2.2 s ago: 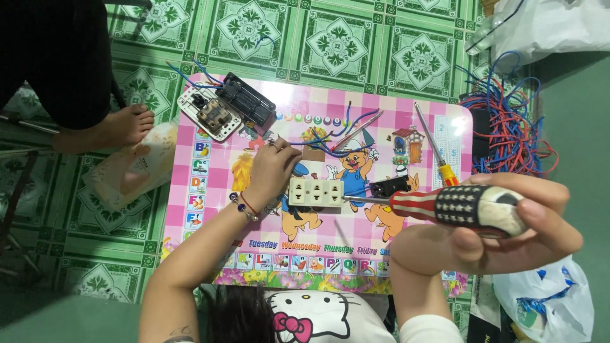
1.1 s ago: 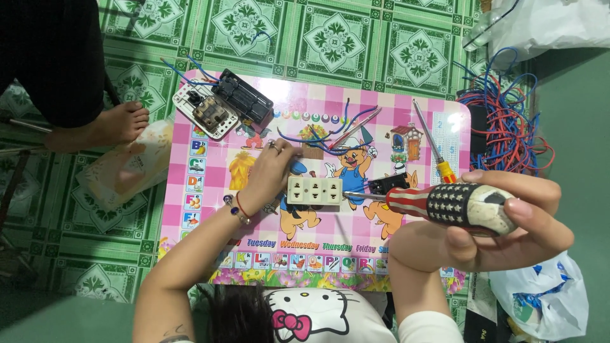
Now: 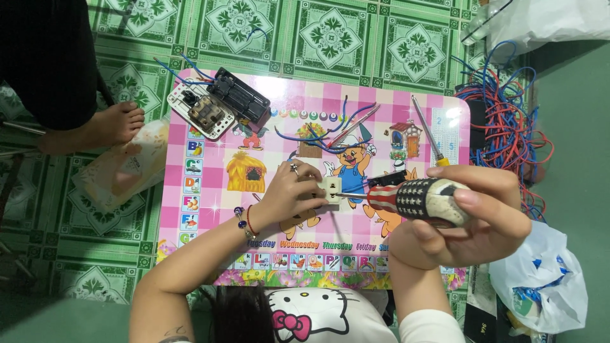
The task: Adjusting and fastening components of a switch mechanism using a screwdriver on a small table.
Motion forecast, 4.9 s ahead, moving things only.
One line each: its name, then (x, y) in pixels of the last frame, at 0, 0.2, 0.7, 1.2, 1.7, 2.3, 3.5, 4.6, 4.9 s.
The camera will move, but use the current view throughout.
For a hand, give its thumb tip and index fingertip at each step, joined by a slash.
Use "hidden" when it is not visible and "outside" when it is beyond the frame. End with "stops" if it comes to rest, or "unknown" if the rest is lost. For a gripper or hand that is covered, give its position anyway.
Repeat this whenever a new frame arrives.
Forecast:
screwdriver with stars-and-stripes handle: (402, 199) (391, 198) (371, 192) (365, 191) (361, 192) (364, 197) (366, 208) (368, 189) (369, 190)
right hand: (415, 224)/(465, 198) (402, 220)/(449, 194) (369, 209)/(408, 186) (358, 206)/(398, 186) (355, 208)/(389, 190) (365, 218)/(388, 202) (370, 232)/(383, 221) (340, 197)/(398, 172) (358, 208)/(404, 180)

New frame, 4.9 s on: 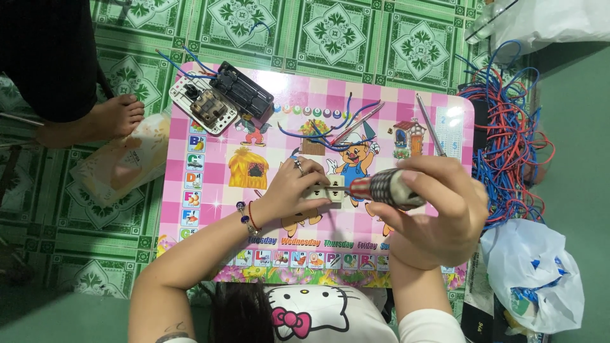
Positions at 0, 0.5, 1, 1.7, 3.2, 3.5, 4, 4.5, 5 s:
screwdriver with stars-and-stripes handle: (375, 188) (372, 188) (370, 191) (364, 193) (373, 201) (372, 192) (369, 193) (370, 196) (372, 191)
left hand: (328, 202)/(326, 185) (331, 199)/(330, 180) (336, 194)/(342, 183) (333, 198)/(343, 185) (334, 196)/(336, 190) stops
right hand: (363, 205)/(411, 177) (365, 219)/(402, 176) (364, 206)/(395, 183) (364, 213)/(388, 182) (355, 242)/(402, 193) (349, 213)/(404, 181) (360, 237)/(388, 182) (382, 216)/(402, 187) (363, 206)/(397, 190)

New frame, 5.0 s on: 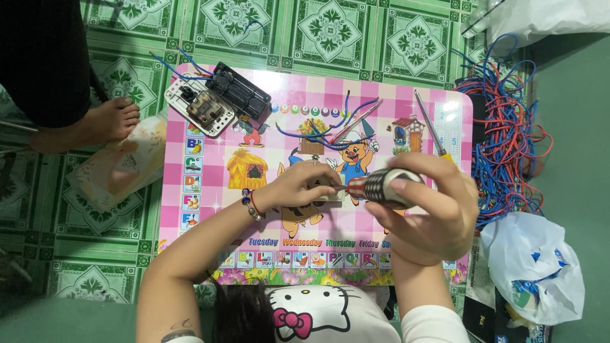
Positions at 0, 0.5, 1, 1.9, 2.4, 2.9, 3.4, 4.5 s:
screwdriver with stars-and-stripes handle: (373, 187) (371, 188) (369, 177) (376, 188) (370, 190) (379, 197) (364, 207) (377, 209)
left hand: (331, 192)/(337, 185) (328, 188)/(343, 177) (332, 188)/(334, 187) (334, 189)/(341, 187) (326, 184)/(344, 179) (329, 187)/(341, 181) (334, 192)/(340, 190) (316, 174)/(339, 163)
right hand: (364, 202)/(398, 185) (354, 227)/(389, 172) (373, 196)/(386, 154) (395, 212)/(407, 186) (391, 205)/(390, 164) (359, 216)/(414, 184) (379, 231)/(392, 202) (383, 238)/(386, 205)

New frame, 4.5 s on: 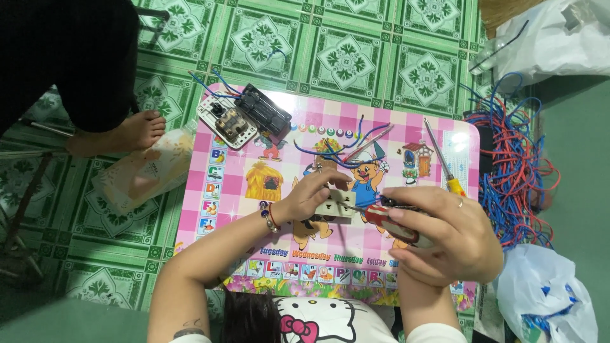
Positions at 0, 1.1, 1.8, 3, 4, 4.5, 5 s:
screwdriver with stars-and-stripes handle: (386, 217) (396, 206) (390, 218) (394, 207) (390, 208) (397, 211) (398, 215)
left hand: (328, 189)/(349, 181) (327, 182)/(341, 177) (334, 179)/(336, 182) stops
right hand: (392, 246)/(395, 212) (400, 215)/(418, 196) (376, 234)/(401, 213) (405, 227)/(412, 210) (403, 228)/(404, 212) (405, 225)/(407, 205) (400, 227)/(414, 202)

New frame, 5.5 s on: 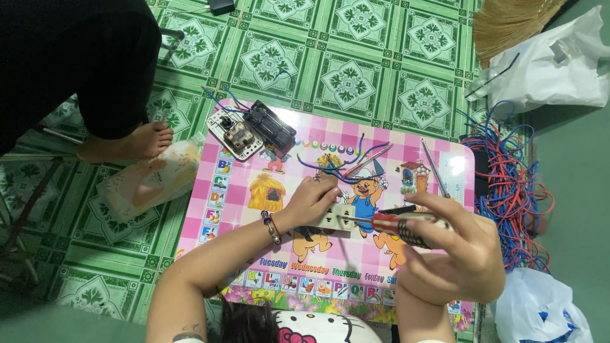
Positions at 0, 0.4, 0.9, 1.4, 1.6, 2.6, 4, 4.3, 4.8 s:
screwdriver with stars-and-stripes handle: (396, 225) (399, 226) (399, 220) (401, 214) (415, 218) (424, 231) (397, 223) stops
left hand: (337, 191)/(336, 198) (337, 191)/(337, 198) (337, 193)/(337, 201) (337, 197)/(339, 202) (337, 211)/(340, 206) (335, 226)/(331, 221) (327, 241)/(336, 212) stops
right hand: (406, 248)/(409, 221) (403, 239)/(419, 224) (404, 237)/(417, 215) (398, 228)/(417, 208) (410, 226)/(442, 216) (425, 243)/(460, 232) (392, 231)/(414, 221) (396, 233)/(421, 224) (394, 230)/(415, 222)

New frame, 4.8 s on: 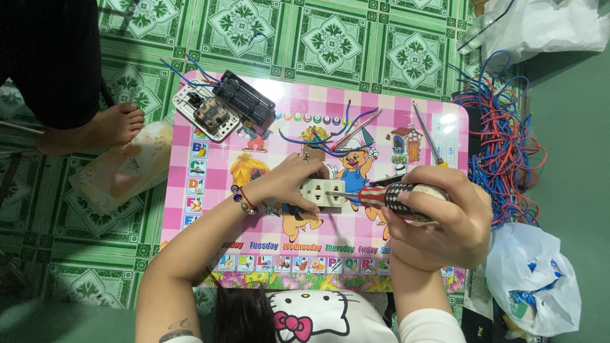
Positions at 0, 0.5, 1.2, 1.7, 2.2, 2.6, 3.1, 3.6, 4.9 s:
screwdriver with stars-and-stripes handle: (387, 197) (393, 201) (391, 201) (407, 211) (401, 204) (401, 203) (398, 201) (399, 203) (392, 203)
left hand: (315, 213)/(323, 182) (316, 212)/(324, 181) (324, 195)/(329, 191) (325, 188)/(321, 184) (332, 186)/(326, 176) (326, 187)/(325, 183) (332, 187)/(327, 177) (329, 185)/(327, 175) (318, 205)/(324, 187)
right hand: (383, 204)/(407, 197) (398, 214)/(408, 205) (399, 219)/(405, 201) (416, 231)/(442, 219) (404, 215)/(425, 206) (406, 217)/(420, 205) (404, 214)/(419, 199) (404, 215)/(420, 200) (397, 219)/(422, 204)

